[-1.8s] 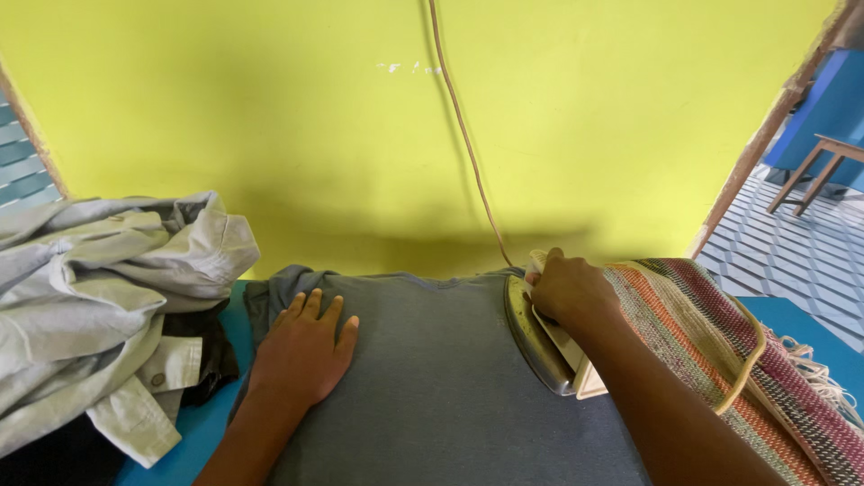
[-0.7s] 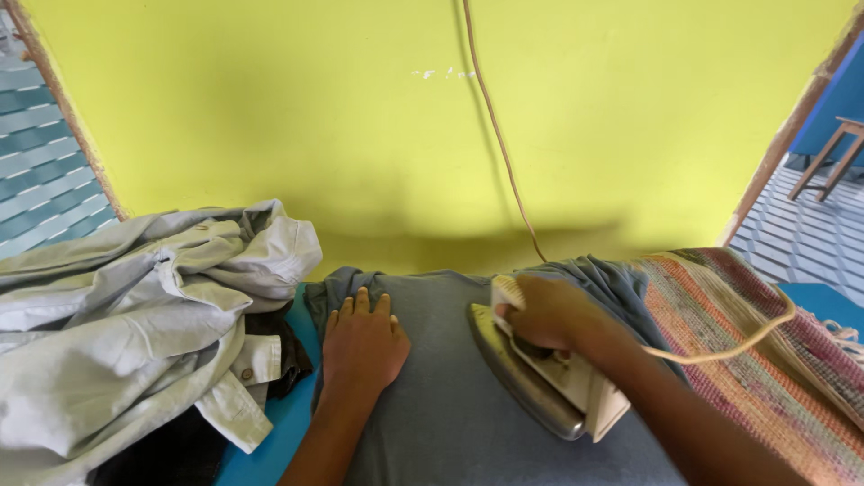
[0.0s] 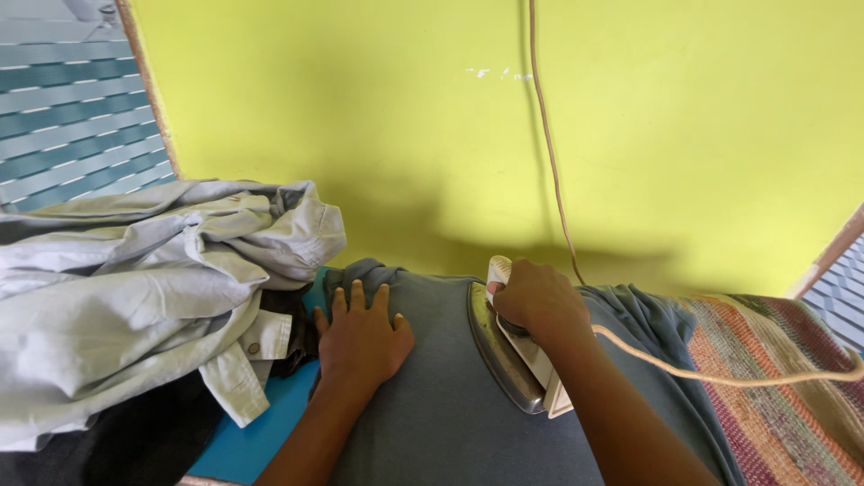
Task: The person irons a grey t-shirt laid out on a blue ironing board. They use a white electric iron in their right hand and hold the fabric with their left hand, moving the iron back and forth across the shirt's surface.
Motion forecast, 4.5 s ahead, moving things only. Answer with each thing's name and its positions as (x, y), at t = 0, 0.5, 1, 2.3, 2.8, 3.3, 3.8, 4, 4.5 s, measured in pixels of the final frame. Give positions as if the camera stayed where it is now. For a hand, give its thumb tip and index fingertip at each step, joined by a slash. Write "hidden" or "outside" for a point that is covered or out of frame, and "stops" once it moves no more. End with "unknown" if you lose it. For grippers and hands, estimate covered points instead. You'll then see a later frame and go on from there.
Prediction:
white electric iron: (514, 346) (518, 372) (476, 399) (505, 382) (517, 400) (511, 339) (542, 370) (582, 398) (619, 419)
left hand: (395, 321)/(378, 284) (381, 327)/(383, 290) (369, 333)/(352, 269) (382, 324)/(366, 272) (384, 323)/(374, 318) (410, 318)/(388, 281) (416, 329)/(412, 293) (416, 322)/(415, 284) (417, 317)/(407, 284)
right hand: (492, 288)/(517, 284) (485, 314)/(505, 298) (441, 331)/(467, 325) (478, 327)/(498, 300) (504, 336)/(537, 316) (500, 299)/(517, 288) (525, 317)/(548, 300) (566, 337)/(590, 327) (605, 356)/(633, 346)

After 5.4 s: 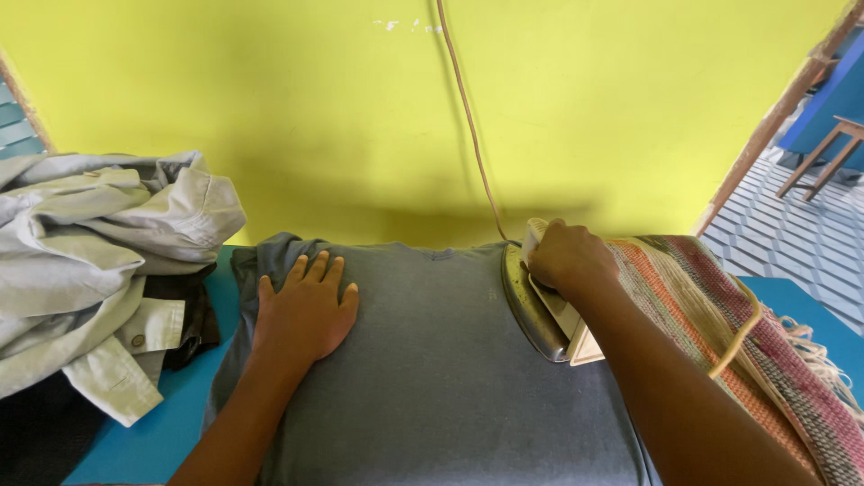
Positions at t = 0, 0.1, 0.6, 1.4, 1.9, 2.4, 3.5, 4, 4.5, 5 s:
white electric iron: (548, 302) (550, 314) (534, 378) (447, 301) (448, 316) (444, 353) (361, 287) (427, 335) (479, 385) (464, 301)
left hand: (346, 291)/(332, 257) (344, 290)/(329, 257) (337, 303)/(331, 265) (314, 291)/(293, 262) (313, 296)/(290, 261) (291, 298)/(288, 265) (306, 299)/(279, 249) (302, 305)/(315, 259) (319, 298)/(303, 262) (328, 294)/(308, 262)
right hand: (534, 255)/(556, 244) (538, 262)/(555, 248) (489, 319)/(515, 300) (420, 251)/(448, 243) (411, 270)/(434, 250) (391, 298)/(414, 279) (330, 237)/(360, 226) (391, 278)/(422, 264) (441, 312)/(481, 298) (440, 248)/(466, 252)

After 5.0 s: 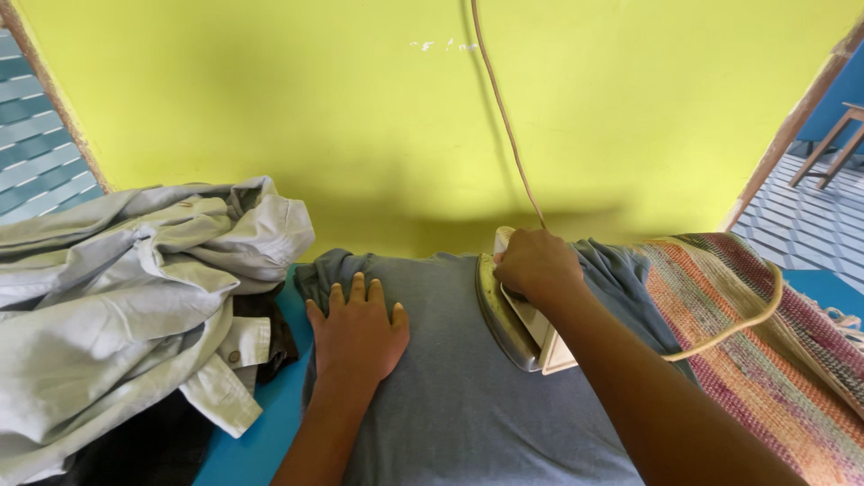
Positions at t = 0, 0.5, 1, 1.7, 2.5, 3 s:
white electric iron: (521, 312) (546, 301) (657, 366) (590, 317) (588, 315) (593, 381)
right hand: (496, 261)/(520, 264) (520, 266)/(534, 247) (621, 315)/(647, 282) (562, 266)/(586, 262) (558, 264)/(583, 258) (541, 327)/(552, 317)

